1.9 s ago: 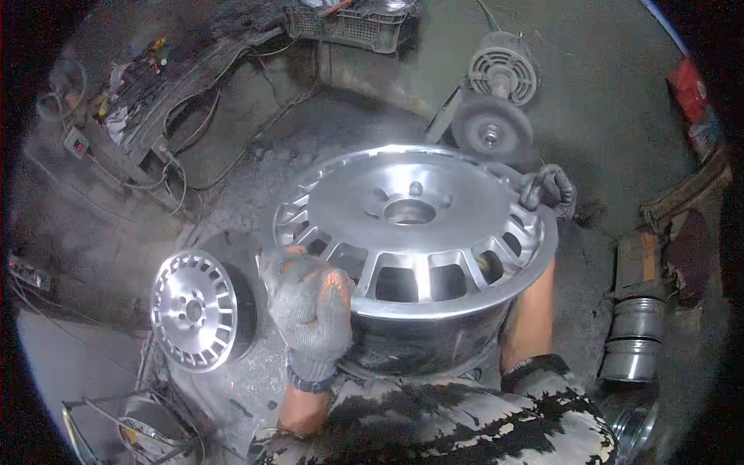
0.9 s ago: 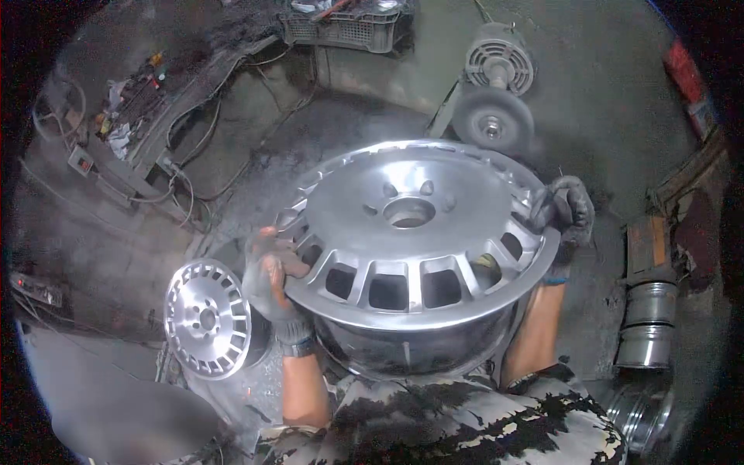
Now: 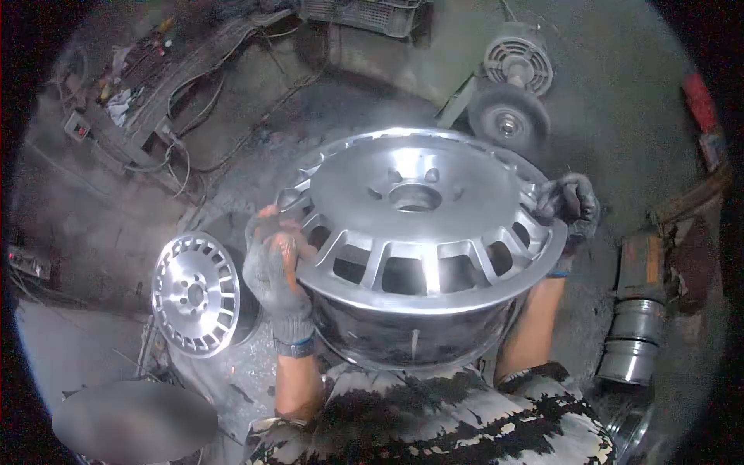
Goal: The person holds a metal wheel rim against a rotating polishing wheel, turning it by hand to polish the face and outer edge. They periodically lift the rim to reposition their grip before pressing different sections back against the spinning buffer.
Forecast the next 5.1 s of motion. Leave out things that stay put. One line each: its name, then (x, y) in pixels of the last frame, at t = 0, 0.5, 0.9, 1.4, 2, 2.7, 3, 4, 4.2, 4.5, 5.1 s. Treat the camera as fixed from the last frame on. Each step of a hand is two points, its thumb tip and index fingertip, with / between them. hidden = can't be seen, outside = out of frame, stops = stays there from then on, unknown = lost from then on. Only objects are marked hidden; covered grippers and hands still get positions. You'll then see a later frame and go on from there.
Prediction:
large silver alloy wheel rim: (415, 215) (437, 222) (420, 209) (422, 216) (419, 209) (418, 209) (435, 231) (427, 215) (426, 217) (428, 215) (412, 222)
left hand: (287, 239)/(302, 240) (313, 255)/(325, 252) (297, 240)/(314, 242) (283, 232)/(288, 213) (267, 211)/(279, 196) (267, 203)/(288, 201) (276, 221)/(302, 224) (272, 209)/(296, 215) (269, 198)/(294, 205) (275, 197)/(285, 177) (273, 246)/(276, 215)
right hand: (582, 186)/(564, 183) (610, 215)/(589, 204) (577, 166)/(562, 161) (577, 171)/(563, 171) (586, 180)/(569, 176) (578, 174)/(566, 171) (610, 224)/(589, 216) (567, 176)/(551, 174) (580, 194)/(561, 191) (600, 197)/(581, 192) (568, 174)/(562, 168)

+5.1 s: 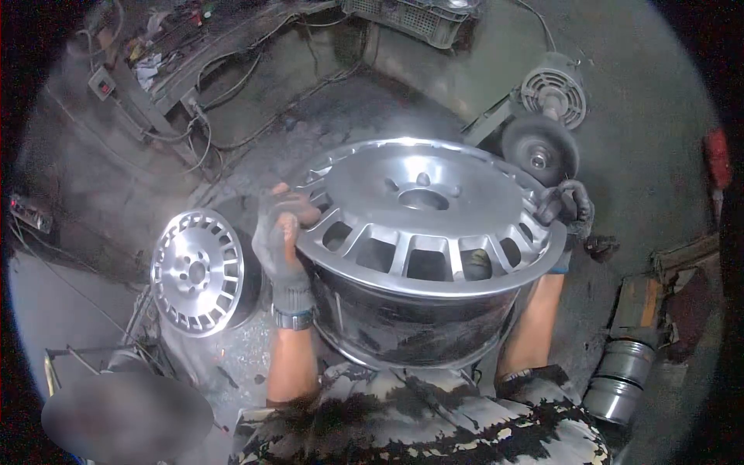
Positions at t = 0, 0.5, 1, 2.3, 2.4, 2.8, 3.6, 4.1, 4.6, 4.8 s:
large silver alloy wheel rim: (422, 219) (434, 206) (437, 197) (455, 226) (452, 220) (442, 215) (451, 225) (440, 214) (461, 235) (469, 241)
left hand: (286, 220)/(292, 192) (291, 178)/(317, 181) (300, 188)/(319, 183) (370, 252)/(366, 254) (370, 245)/(366, 244) (368, 235)/(364, 232) (304, 217)/(315, 199) (312, 192)/(331, 202) (336, 233)/(346, 239) (332, 234)/(340, 224)
right hand: (569, 196)/(563, 190) (592, 213)/(579, 204) (592, 194)/(573, 193) (607, 237)/(591, 227) (600, 227)/(587, 219) (581, 183)/(573, 185) (596, 218)/(584, 214) (573, 184)/(568, 178) (610, 235)/(597, 221) (617, 248)/(602, 234)

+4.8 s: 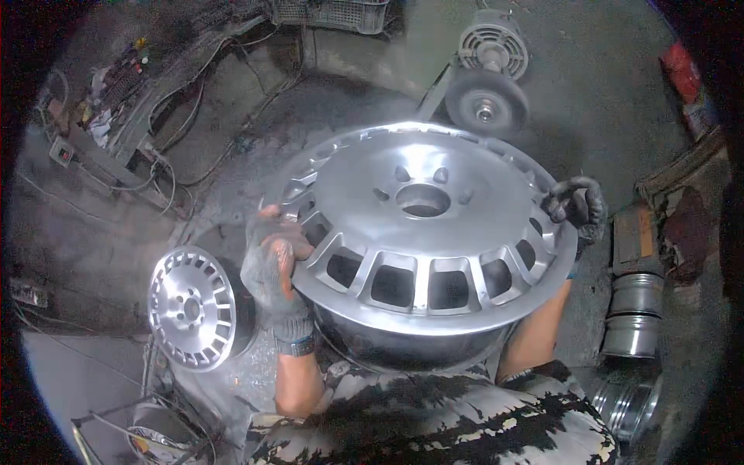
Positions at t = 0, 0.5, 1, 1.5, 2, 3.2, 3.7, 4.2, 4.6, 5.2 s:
large silver alloy wheel rim: (422, 217) (398, 203) (395, 207) (408, 209) (389, 201) (395, 214) (402, 211) (391, 203) (395, 198) (425, 208)
left hand: (280, 243)/(289, 230) (265, 239)/(285, 235) (255, 233)/(271, 225) (256, 220)/(249, 193) (235, 208)/(256, 207) (246, 227)/(261, 221) (246, 200)/(267, 199) (258, 238)/(267, 220) (302, 248)/(297, 230) (360, 286)/(358, 279)
right hand: (591, 190)/(572, 179) (556, 156)/(539, 149) (528, 141)/(522, 137) (567, 168)/(549, 162) (535, 140)/(521, 133) (533, 153)/(521, 150) (574, 178)/(558, 173) (559, 159)/(541, 153) (553, 153)/(539, 147) (594, 196)/(571, 190)

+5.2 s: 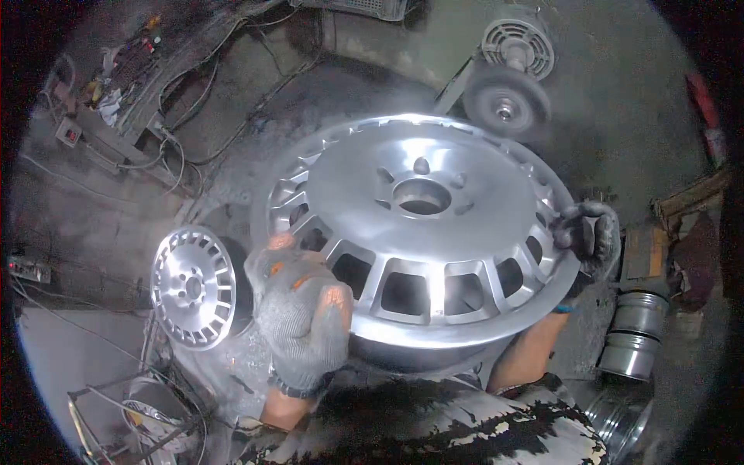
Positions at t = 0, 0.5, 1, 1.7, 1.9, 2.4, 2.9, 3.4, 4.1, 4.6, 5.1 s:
large silver alloy wheel rim: (421, 214) (401, 202) (396, 211) (385, 200) (384, 200) (414, 220) (411, 216) (398, 200) (405, 205) (397, 195) (399, 201)
left hand: (341, 294)/(341, 286) (328, 270)/(338, 275) (273, 262)/(288, 261) (264, 231)/(283, 232) (263, 221)/(277, 220) (293, 260)/(302, 253) (290, 268)/(300, 262) (285, 244)/(293, 240) (241, 215)/(249, 190) (244, 214)/(263, 200) (250, 215)/(267, 203)
right hand: (609, 219)/(585, 207) (553, 154)/(545, 143) (568, 185)/(562, 180) (568, 154)/(549, 150) (557, 147)/(545, 143) (598, 214)/(588, 204) (606, 210)/(588, 197) (561, 154)/(543, 146) (597, 192)/(574, 186) (580, 159)/(556, 153) (574, 169)/(561, 161)

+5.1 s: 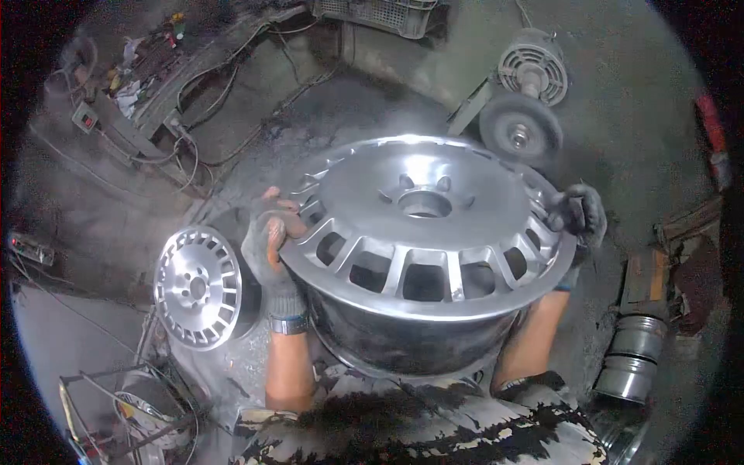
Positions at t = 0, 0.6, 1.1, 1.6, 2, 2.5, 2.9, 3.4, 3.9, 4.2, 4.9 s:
left hand: (276, 224)/(291, 214) (284, 248)/(302, 241) (277, 233)/(295, 230) (269, 207)/(293, 204) (258, 227)/(286, 204) (297, 249)/(309, 222) (330, 301)/(338, 280) (333, 294)/(340, 283) (332, 269)/(337, 260) (322, 267)/(330, 256) (270, 240)/(301, 248)
right hand: (583, 199)/(571, 191) (606, 226)/(584, 219) (562, 176)/(556, 168) (589, 213)/(576, 216) (585, 198)/(570, 196) (568, 172)/(555, 170) (604, 225)/(585, 216) (596, 217)/(579, 209) (564, 183)/(552, 181) (560, 188)/(550, 186) (597, 206)/(576, 201)

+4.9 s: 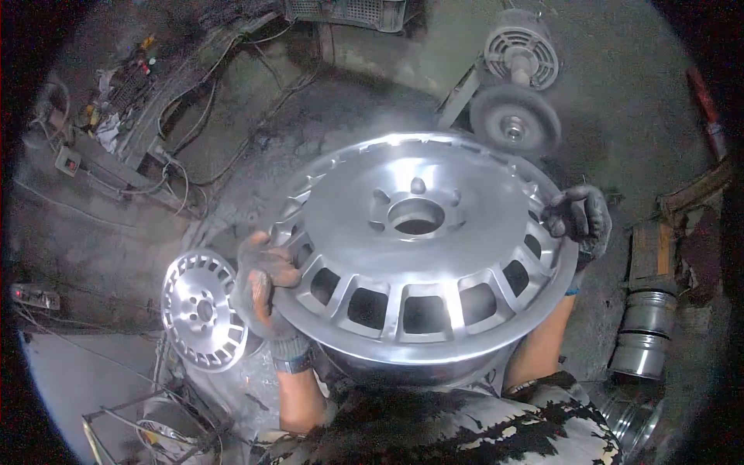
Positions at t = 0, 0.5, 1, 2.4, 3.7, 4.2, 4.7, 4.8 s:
large silver alloy wheel rim: (415, 230) (403, 221) (431, 244) (404, 236) (394, 240) (399, 240) (407, 238) (408, 240)
small piece of polishing compound: hidden hidden hidden (564, 125) (547, 99) (561, 124) hidden hidden
left hand: (259, 274)/(291, 275) (257, 255)/(285, 245) (286, 300)/(298, 285) (300, 286)/(307, 281) (303, 290)/(306, 286) (304, 292)/(306, 286) (304, 299)/(307, 289) (304, 301)/(306, 291)
right hand: (596, 197)/(573, 193) (565, 170)/(548, 162) (607, 232)/(584, 223) (563, 126)/(566, 114) (549, 97)/(548, 89) (562, 124)/(561, 112) (561, 160)/(541, 158) (561, 167)/(543, 165)

